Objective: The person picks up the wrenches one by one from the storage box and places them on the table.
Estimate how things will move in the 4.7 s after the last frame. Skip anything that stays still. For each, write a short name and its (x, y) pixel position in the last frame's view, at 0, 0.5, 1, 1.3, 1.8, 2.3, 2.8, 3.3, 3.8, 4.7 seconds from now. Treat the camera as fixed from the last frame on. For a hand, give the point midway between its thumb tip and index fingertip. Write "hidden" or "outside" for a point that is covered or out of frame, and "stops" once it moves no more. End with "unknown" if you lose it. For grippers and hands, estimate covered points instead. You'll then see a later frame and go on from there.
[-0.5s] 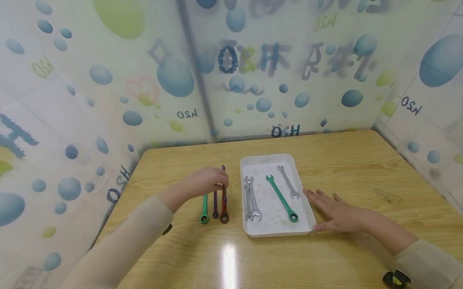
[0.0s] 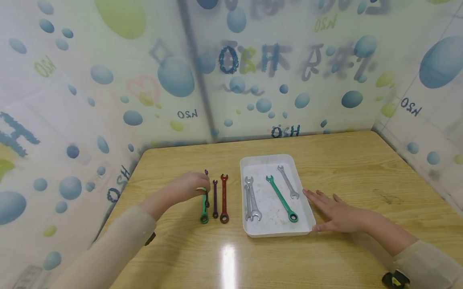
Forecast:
small purple ratchet wrench: (207, 189) (196, 196) (197, 198) (195, 198) (193, 199) (196, 198) (196, 199) (196, 199) (197, 184) (197, 184)
left hand: (203, 194) (192, 202) (193, 203) (192, 204) (190, 203) (192, 203) (191, 205) (190, 203) (202, 198) (235, 192)

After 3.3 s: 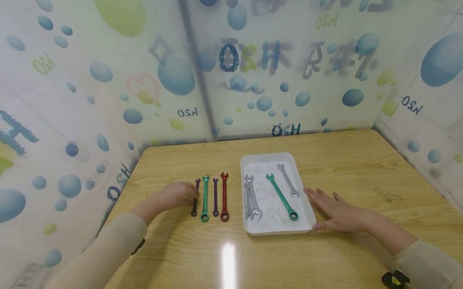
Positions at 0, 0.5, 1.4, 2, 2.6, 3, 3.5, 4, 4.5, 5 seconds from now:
small purple ratchet wrench: (196, 197) (198, 183) stops
left hand: (191, 202) (202, 197) (236, 190) (252, 192) (267, 194) (274, 196) stops

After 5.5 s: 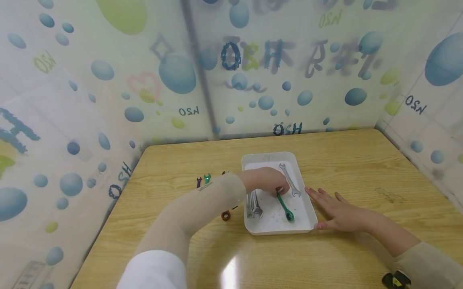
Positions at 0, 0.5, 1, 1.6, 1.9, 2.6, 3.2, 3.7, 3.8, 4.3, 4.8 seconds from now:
green ratchet wrench: (279, 197) (275, 197) (270, 194) (253, 191) (244, 189) (217, 191) (195, 194) (186, 198) stops
left hand: (274, 197) (270, 197) (265, 193) (248, 190) (238, 188) (213, 192) (192, 195) (183, 199) stops

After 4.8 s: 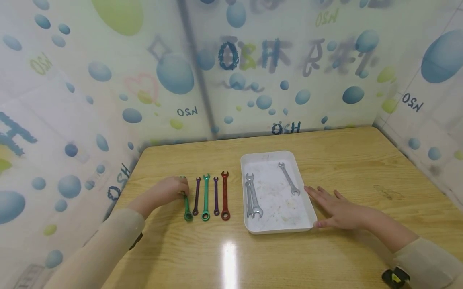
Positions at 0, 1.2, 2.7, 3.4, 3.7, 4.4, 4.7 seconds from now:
green ratchet wrench: (186, 198) (189, 199) (188, 183) stops
left hand: (182, 198) (186, 201) (205, 190) (238, 189) (247, 192) (252, 195) (250, 194)

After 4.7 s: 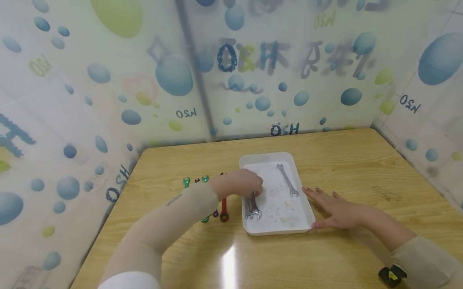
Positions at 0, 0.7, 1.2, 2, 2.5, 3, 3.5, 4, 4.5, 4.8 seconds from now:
large silver open-end wrench: (253, 197) (255, 197) (256, 197) (255, 197) (253, 196) (245, 191) (224, 190) (208, 192) (196, 194) (186, 195)
left hand: (249, 195) (252, 197) (252, 196) (250, 196) (247, 194) (241, 194) (221, 195) (208, 197) (192, 198) (182, 199)

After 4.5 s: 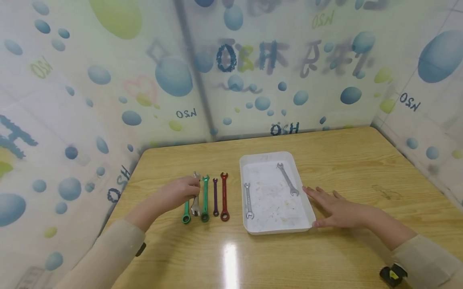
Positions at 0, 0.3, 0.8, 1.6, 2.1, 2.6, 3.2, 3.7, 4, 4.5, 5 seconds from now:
large silver open-end wrench: (196, 193) (186, 194) (176, 197) (175, 200) (178, 201) (178, 201) (177, 202) (176, 206) stops
left hand: (193, 198) (182, 199) (173, 200) (174, 204) (176, 204) (176, 207) (175, 207) (182, 200) (191, 197) (208, 193) (229, 189)

